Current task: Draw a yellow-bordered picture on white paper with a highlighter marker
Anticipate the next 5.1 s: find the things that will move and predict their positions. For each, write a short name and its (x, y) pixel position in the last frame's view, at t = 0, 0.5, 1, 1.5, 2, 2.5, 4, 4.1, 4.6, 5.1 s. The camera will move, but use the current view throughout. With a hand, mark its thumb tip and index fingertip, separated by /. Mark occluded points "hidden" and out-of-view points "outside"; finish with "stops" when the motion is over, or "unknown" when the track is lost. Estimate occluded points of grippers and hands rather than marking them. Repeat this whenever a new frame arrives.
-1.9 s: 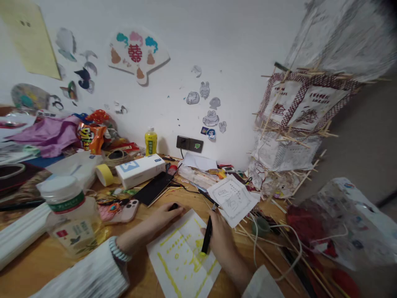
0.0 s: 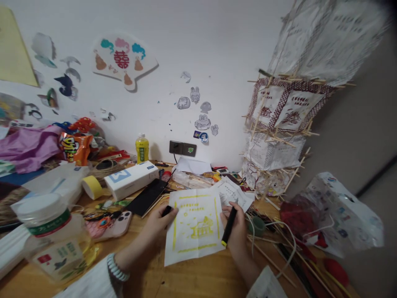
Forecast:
white paper with yellow drawing: (195, 225) (179, 256) stops
black highlighter with yellow end: (229, 226) (210, 240) (225, 224) (220, 218) (215, 215) stops
black marker cap: (166, 211) (165, 213) (188, 276) (189, 277) (190, 280) stops
left hand: (181, 209)/(178, 212) (171, 217)/(175, 206) (191, 283)/(207, 255) (187, 281)/(206, 259) (183, 284)/(204, 261) stops
right hand: (223, 214)/(228, 205) (207, 231)/(205, 219) (214, 211)/(211, 205) (200, 219)/(200, 222) (199, 220)/(204, 227) stops

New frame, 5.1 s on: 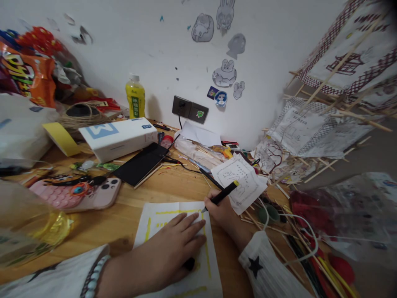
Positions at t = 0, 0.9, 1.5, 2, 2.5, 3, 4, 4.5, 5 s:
white paper with yellow drawing: (177, 245) (177, 245) (177, 245) (177, 245) (177, 245) (177, 245) (181, 249) (213, 233) (213, 243)
black highlighter with yellow end: (223, 194) (223, 196) (222, 196) (223, 195) (222, 194) (231, 195) (215, 216) (234, 189) (224, 209)
black marker cap: (189, 264) (188, 264) (189, 264) (188, 264) (189, 264) (187, 250) (179, 226) (175, 215) (182, 248)
left hand: (182, 268)/(206, 242) (179, 265)/(206, 241) (184, 266)/(206, 242) (184, 267)/(206, 241) (181, 266)/(206, 241) (181, 248)/(202, 228) unknown
right hand: (205, 200)/(210, 206) (205, 200)/(209, 207) (203, 201)/(208, 207) (205, 200)/(209, 206) (205, 201)/(209, 207) (211, 191)/(212, 198) (208, 209)/(203, 194) (223, 175)/(222, 163) (194, 203)/(191, 204)

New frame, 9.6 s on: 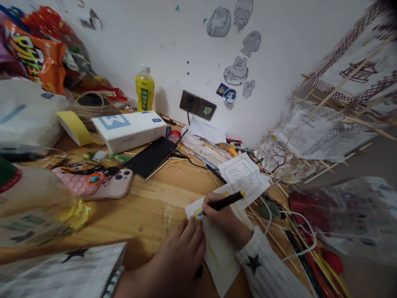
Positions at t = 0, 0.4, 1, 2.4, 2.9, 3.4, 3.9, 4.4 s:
white paper with yellow drawing: (221, 236) (221, 236) (221, 236) (205, 197) (214, 197) stops
black highlighter with yellow end: (223, 202) (224, 202) (224, 202) (247, 213) (271, 239) (242, 230) stops
black marker cap: (198, 272) (199, 272) (199, 272) hidden (190, 264) stops
left hand: (205, 273)/(204, 236) (204, 272)/(204, 237) (206, 274)/(204, 235) (186, 256)/(206, 242) (195, 268)/(205, 234) (189, 268)/(206, 232) (179, 267)/(206, 232) (183, 268)/(206, 232)
right hand: (203, 205)/(208, 212) (203, 205)/(208, 211) (203, 204)/(209, 211) (237, 197)/(239, 188) (254, 206)/(252, 199) (214, 222)/(217, 229) stops

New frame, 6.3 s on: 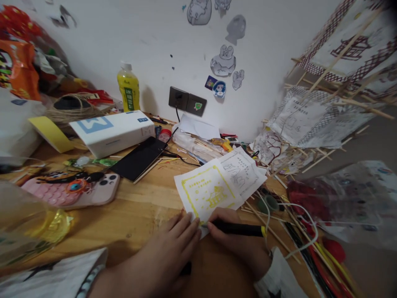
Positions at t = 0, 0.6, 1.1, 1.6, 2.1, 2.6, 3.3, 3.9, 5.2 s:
white paper with yellow drawing: (207, 192) (207, 192) (207, 192) (205, 198) (183, 201) (179, 204) (175, 207) stops
black highlighter with yellow end: (238, 229) (240, 226) (240, 227) (267, 216) (257, 211) (241, 209) (236, 215) stops
left hand: (181, 273)/(201, 233) (194, 277)/(202, 234) (196, 279)/(202, 233) (193, 273)/(193, 239) (180, 265)/(198, 239) (188, 272)/(204, 231) (177, 273)/(203, 231) stops
right hand: (208, 224)/(211, 231) (210, 222)/(214, 230) (210, 221)/(213, 229) (236, 196)/(235, 197) (228, 195)/(226, 201) (213, 208)/(217, 216) (211, 213)/(216, 224) stops

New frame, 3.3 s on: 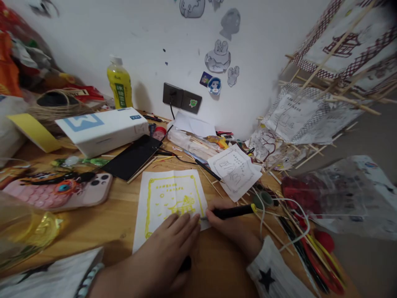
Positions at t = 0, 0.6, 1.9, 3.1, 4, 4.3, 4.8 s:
white paper with yellow drawing: (171, 205) (171, 205) (171, 205) (179, 202) (181, 211) (187, 198) (185, 211)
black highlighter with yellow end: (232, 212) (232, 210) (233, 209) (235, 210) (216, 219) (230, 227) (255, 239)
black marker cap: (185, 265) (185, 264) (184, 263) (181, 257) (157, 184) (154, 175) (158, 185)
left hand: (174, 271)/(199, 229) (177, 270)/(200, 228) (176, 268)/(199, 228) (175, 257)/(201, 227) (164, 185)/(164, 175) (166, 179)/(164, 172) (164, 187)/(176, 187)
right hand: (207, 210)/(212, 221) (208, 209)/(212, 219) (209, 210)/(213, 219) (221, 194)/(219, 188) (211, 204)/(210, 189) (220, 211)/(217, 194) (240, 211)/(236, 196)

